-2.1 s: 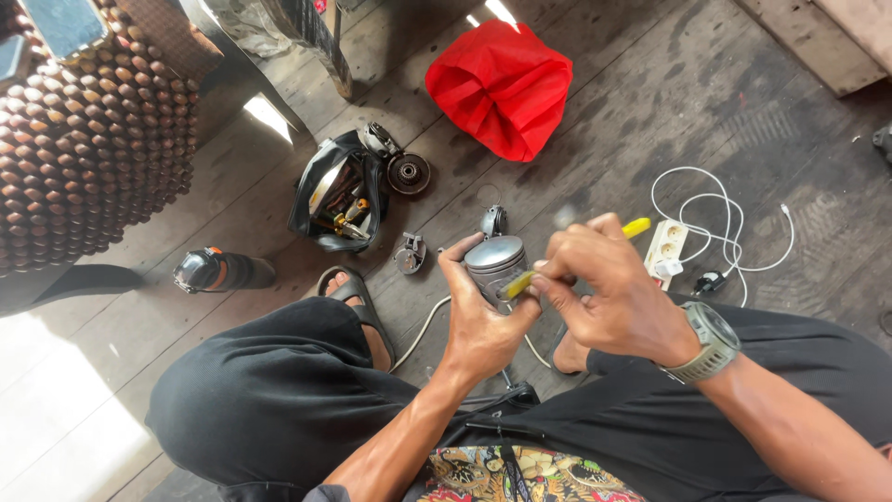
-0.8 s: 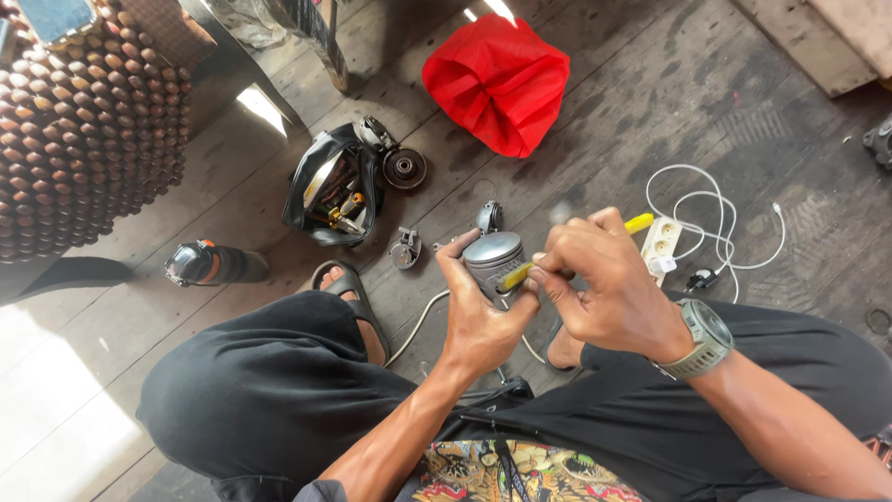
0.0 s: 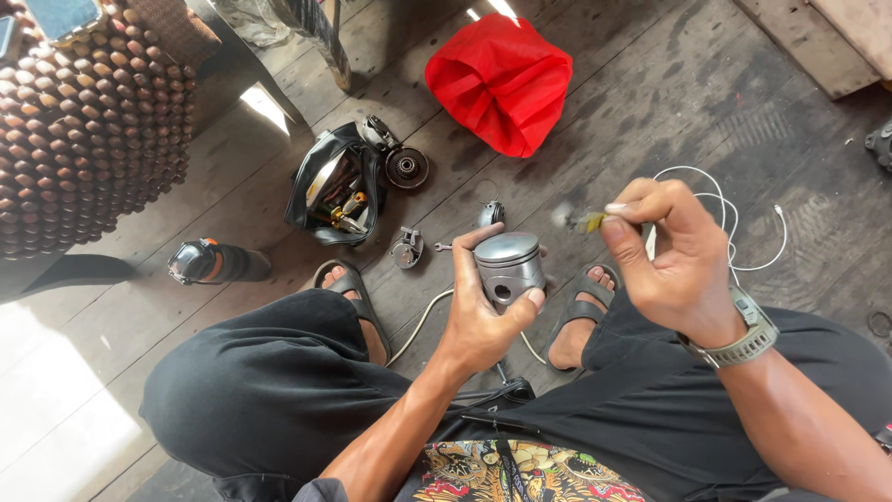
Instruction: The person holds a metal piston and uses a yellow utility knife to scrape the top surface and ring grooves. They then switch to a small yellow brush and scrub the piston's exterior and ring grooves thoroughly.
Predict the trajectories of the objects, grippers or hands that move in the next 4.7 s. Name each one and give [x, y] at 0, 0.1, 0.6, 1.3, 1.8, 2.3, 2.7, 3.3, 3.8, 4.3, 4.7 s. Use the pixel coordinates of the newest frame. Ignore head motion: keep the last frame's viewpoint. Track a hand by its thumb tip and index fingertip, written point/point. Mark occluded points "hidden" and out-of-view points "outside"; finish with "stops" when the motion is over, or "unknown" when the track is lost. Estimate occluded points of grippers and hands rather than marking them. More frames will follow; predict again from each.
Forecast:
yellow utility knife: [594, 222] [581, 234] [551, 248] [535, 249] [517, 264] [517, 273] [543, 245] [532, 271] [535, 268] [523, 277] [535, 255]
left hand: [538, 292]/[504, 233] [535, 292]/[503, 233] [540, 287]/[489, 226] [540, 281]/[473, 231] [536, 278]/[470, 230] [538, 287]/[475, 234] [537, 282]/[475, 225] [538, 289]/[487, 224] [533, 292]/[487, 229] [541, 289]/[481, 231] [544, 281]/[477, 231]
right hand: [612, 223]/[623, 220] [595, 238]/[609, 229] [561, 241]/[580, 247] [541, 240]/[567, 259] [524, 257]/[550, 272] [525, 265]/[549, 284] [552, 240]/[575, 251] [541, 262]/[566, 279] [544, 260]/[570, 274] [530, 269]/[555, 284] [548, 246]/[570, 264]

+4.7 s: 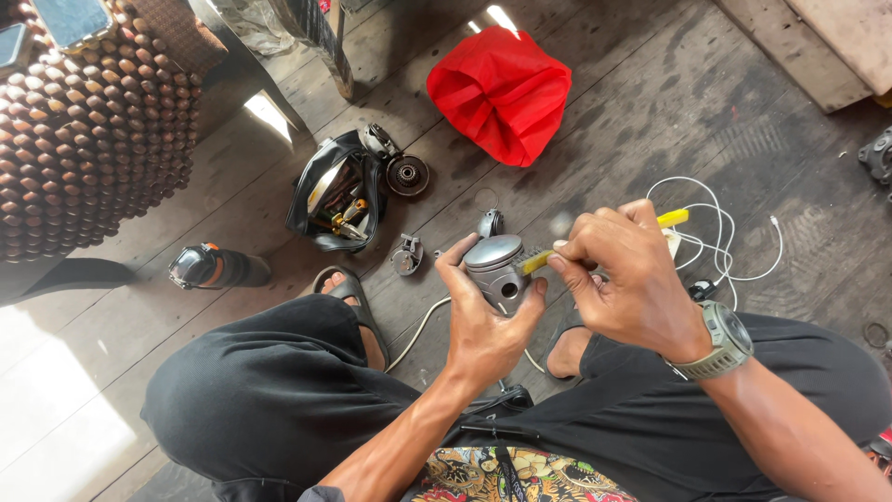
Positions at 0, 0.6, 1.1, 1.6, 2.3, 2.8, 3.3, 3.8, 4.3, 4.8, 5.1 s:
yellow utility knife: [535, 262] [582, 231] [527, 274] [525, 281] [542, 274] [546, 269] [577, 252] [548, 262] [530, 279] stops
left hand: [544, 289]/[477, 239] [542, 298]/[483, 239] [545, 296]/[486, 236] [545, 299]/[490, 240] [545, 303]/[497, 237] [548, 303]/[500, 236] [552, 310]/[511, 233] [553, 303]/[494, 237] [541, 301]/[485, 241] [539, 300]/[479, 241] [550, 307]/[482, 244]
right hand: [547, 254]/[569, 272] [599, 228]/[611, 237] [536, 255]/[555, 271] [529, 263]/[554, 278] [544, 260]/[572, 272] [549, 254]/[571, 266] [590, 243]/[609, 257] [554, 248]/[579, 260] [535, 260]/[552, 278] stops

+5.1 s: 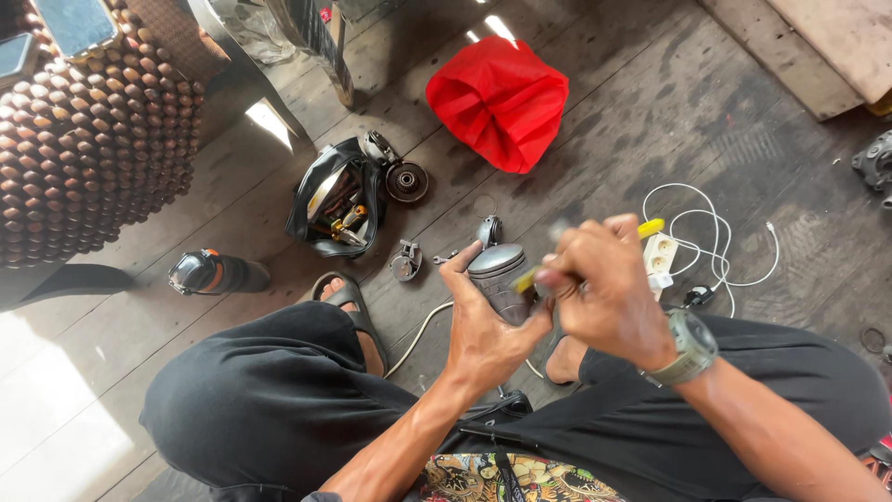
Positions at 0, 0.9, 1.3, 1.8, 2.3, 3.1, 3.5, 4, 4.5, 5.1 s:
yellow utility knife: [525, 282] [546, 271] [548, 277] [549, 274] [543, 288] [548, 275] [533, 291] [543, 272] [542, 275] [584, 247]
left hand: [549, 312]/[481, 249] [545, 315]/[486, 240] [550, 327]/[499, 247] [556, 328]/[503, 246] [551, 325]/[498, 245] [556, 326]/[499, 248] [555, 325]/[495, 248] [555, 320]/[491, 245] [551, 321]/[489, 249] [563, 336]/[510, 246]
right hand: [528, 269]/[555, 278] [548, 257]/[574, 266] [551, 259]/[578, 278] [555, 263]/[583, 270] [545, 276]/[572, 288] [547, 270]/[576, 270] [536, 277]/[565, 289] [547, 262]/[572, 269] [543, 267]/[571, 272] [597, 234]/[613, 250]

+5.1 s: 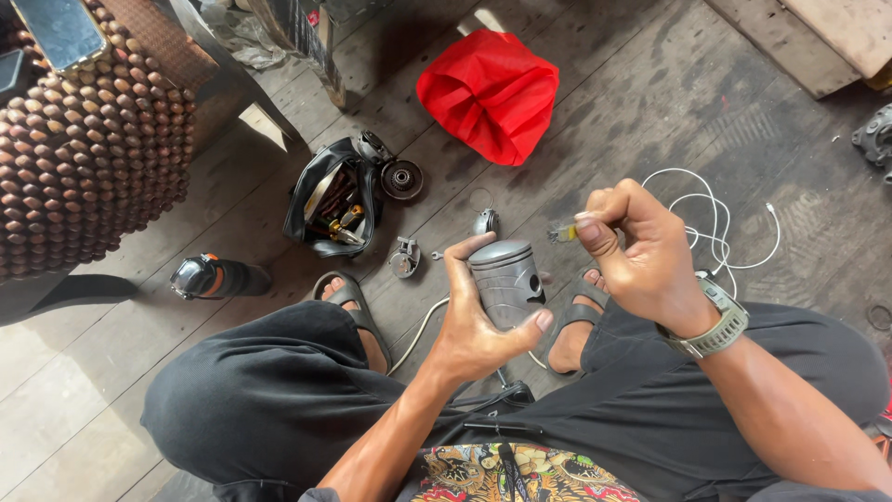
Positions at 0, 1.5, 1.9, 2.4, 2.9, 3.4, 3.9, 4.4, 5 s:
yellow utility knife: [569, 233] [520, 274] [533, 250] [537, 243] [532, 252] [522, 263] [512, 264] [508, 272] [518, 262]
left hand: [550, 321]/[497, 235] [546, 299]/[482, 226] [548, 299]/[483, 230] [549, 300]/[488, 232] [540, 298]/[479, 230] [546, 294]/[470, 234] stops
right hand: [581, 219]/[597, 234] [521, 262]/[548, 268] [539, 238]/[564, 245] [538, 235]/[565, 240] [535, 241]/[562, 248] [527, 252]/[553, 257] [516, 253]/[542, 256] [508, 265]/[537, 267] [520, 255]/[548, 257]

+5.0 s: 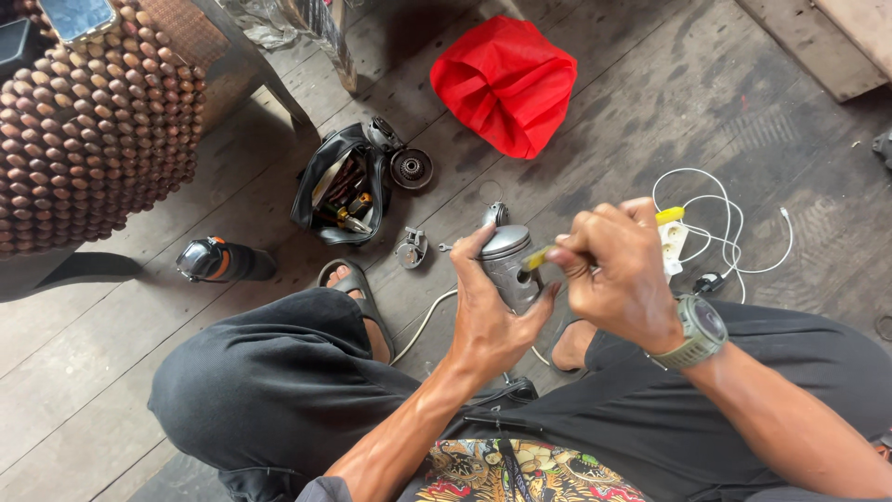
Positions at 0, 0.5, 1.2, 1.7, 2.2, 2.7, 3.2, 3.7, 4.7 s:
yellow utility knife: [537, 259] [533, 262] [522, 278] [525, 273] [613, 221] [564, 244] [539, 263] [532, 274] [564, 248]
left hand: [556, 290]/[486, 225] [553, 291]/[487, 226] [552, 297]/[493, 226] [554, 292]/[493, 221] [571, 309]/[500, 219] [573, 309]/[491, 209] [569, 305]/[499, 220] [559, 299]/[498, 218] [497, 259]/[508, 212]
right hand: [539, 252]/[568, 255] [538, 256]/[564, 256] [524, 268]/[552, 273] [524, 265]/[554, 269] [628, 210]/[635, 229] [576, 228]/[595, 238] [546, 247]/[570, 258] [534, 261]/[562, 268] [574, 232]/[595, 245]

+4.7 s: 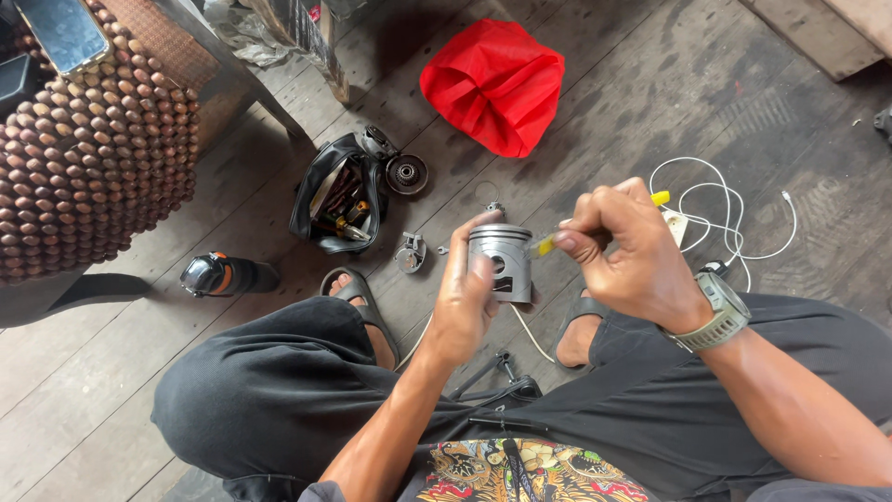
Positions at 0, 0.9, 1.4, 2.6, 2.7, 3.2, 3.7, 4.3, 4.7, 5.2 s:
yellow utility knife: [546, 245] [522, 275] [513, 288] [512, 291] [512, 286] [516, 279] [512, 283] [512, 277] [510, 285] [510, 287]
left hand: [479, 260]/[491, 214] [475, 245]/[502, 224] [476, 247]/[501, 226] [477, 249]/[502, 228] [476, 249]/[501, 227] [478, 249]/[503, 227] [479, 248]/[502, 224] [479, 249]/[503, 228] [475, 249]/[502, 229] [474, 250]/[505, 236]
right hand: [555, 230]/[577, 241] [526, 263]/[561, 268] [520, 273]/[555, 282] [521, 273]/[556, 288] [525, 268]/[557, 285] [526, 265]/[558, 280] [521, 269]/[554, 280] [522, 264]/[554, 279] [520, 271]/[552, 284] [517, 277]/[552, 284]

